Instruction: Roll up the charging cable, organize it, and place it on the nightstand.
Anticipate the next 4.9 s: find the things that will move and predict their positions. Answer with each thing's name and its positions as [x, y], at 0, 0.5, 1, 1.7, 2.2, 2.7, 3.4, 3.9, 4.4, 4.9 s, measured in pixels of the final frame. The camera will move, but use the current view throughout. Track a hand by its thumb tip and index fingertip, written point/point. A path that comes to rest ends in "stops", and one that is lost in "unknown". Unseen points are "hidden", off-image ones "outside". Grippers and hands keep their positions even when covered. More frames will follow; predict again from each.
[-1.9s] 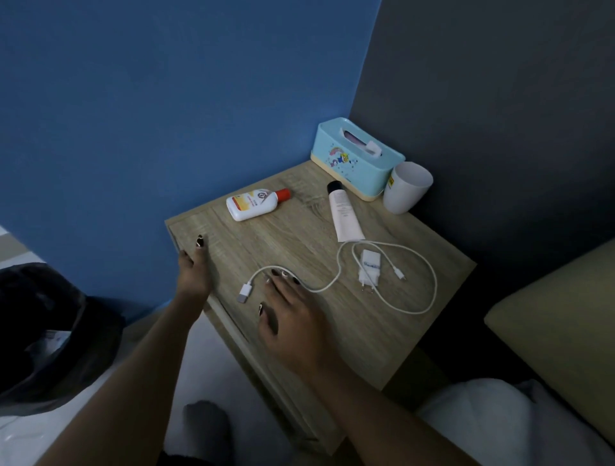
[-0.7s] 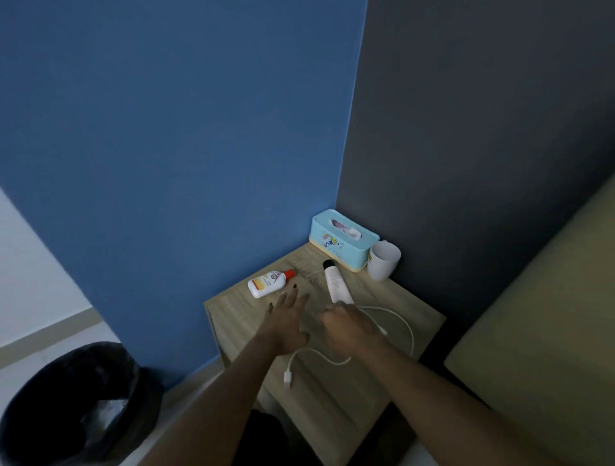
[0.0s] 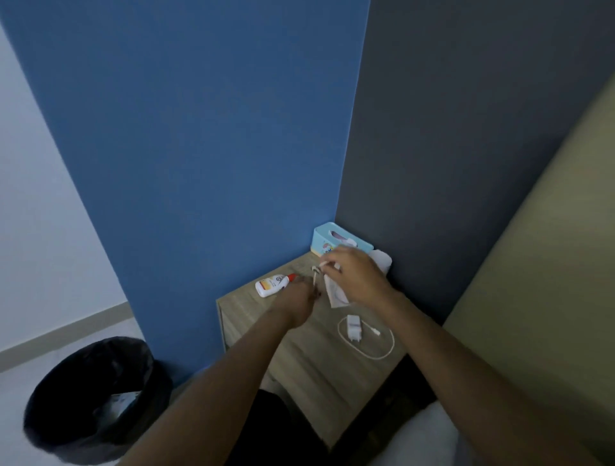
white charging cable: [338, 317] [303, 259] [336, 144] [245, 153] [289, 105] [171, 54] [146, 27] [168, 134] [197, 146] [195, 134]
left hand: [317, 295]/[313, 288] [299, 127]/[317, 119] [262, 194]/[279, 210] [235, 138]/[254, 146] [280, 89]/[253, 126] [177, 58]/[187, 93] [189, 39]/[182, 88] [176, 108]/[129, 140] [191, 115]/[156, 140] [196, 98]/[159, 124]
right hand: [324, 264]/[322, 269] [280, 235]/[278, 239] [350, 131]/[333, 135] [276, 173]/[268, 190] [334, 42]/[305, 51] [217, 131]/[210, 150] [164, 157]/[149, 158] [202, 126]/[156, 78] [223, 132]/[221, 137] [215, 147]/[189, 83]

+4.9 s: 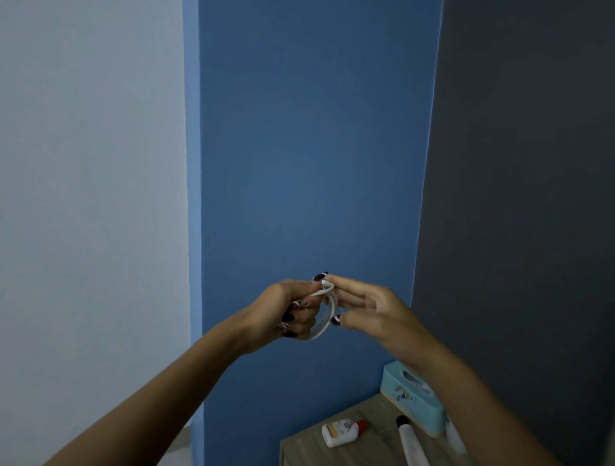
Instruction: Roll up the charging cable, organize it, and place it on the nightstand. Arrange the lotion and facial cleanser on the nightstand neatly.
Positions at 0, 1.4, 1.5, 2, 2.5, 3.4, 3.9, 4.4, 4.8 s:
white charging cable: [319, 307] [363, 320] [373, 324] [470, 455] outside outside stops
left hand: [322, 284]/[302, 304] [354, 295]/[360, 297] [364, 296]/[370, 302] [419, 427]/[425, 420] outside/[433, 460] outside outside/[458, 463] outside/[474, 448] outside/[474, 451]
right hand: [333, 319]/[320, 276] [391, 307]/[382, 305] [399, 315]/[391, 312] [491, 465]/[482, 458] outside outside outside outside outside

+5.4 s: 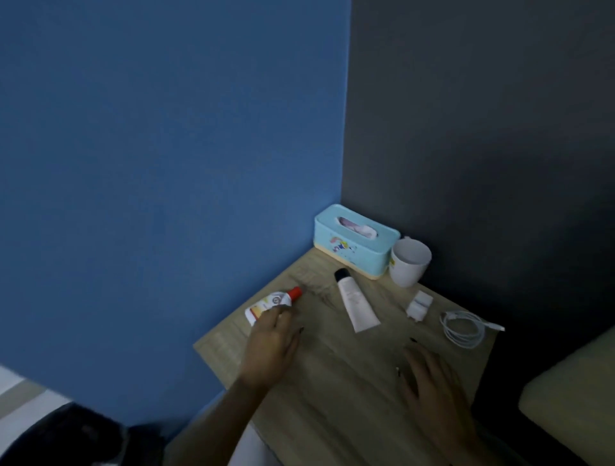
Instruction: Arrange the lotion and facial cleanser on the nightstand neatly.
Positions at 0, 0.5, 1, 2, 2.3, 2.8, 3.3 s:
white lotion bottle with red cap: [272, 304] [276, 301] [290, 286] [296, 284] [304, 267] [312, 248] [311, 247]
pale pink tube with black cap: [356, 301] [347, 288] [350, 293] [335, 287] [337, 274] [339, 246] [342, 246]
left hand: [301, 329]/[296, 311] [284, 306]/[262, 279] [300, 295]/[281, 276] [303, 298]/[280, 272] [311, 280]/[291, 259] [317, 263]/[302, 243] [318, 262]/[300, 242]
right hand: [401, 372]/[404, 359] [340, 314]/[363, 279] [352, 284]/[360, 280] [334, 293]/[352, 269] [329, 290]/[334, 280] [331, 263]/[337, 258] [332, 265]/[342, 257]

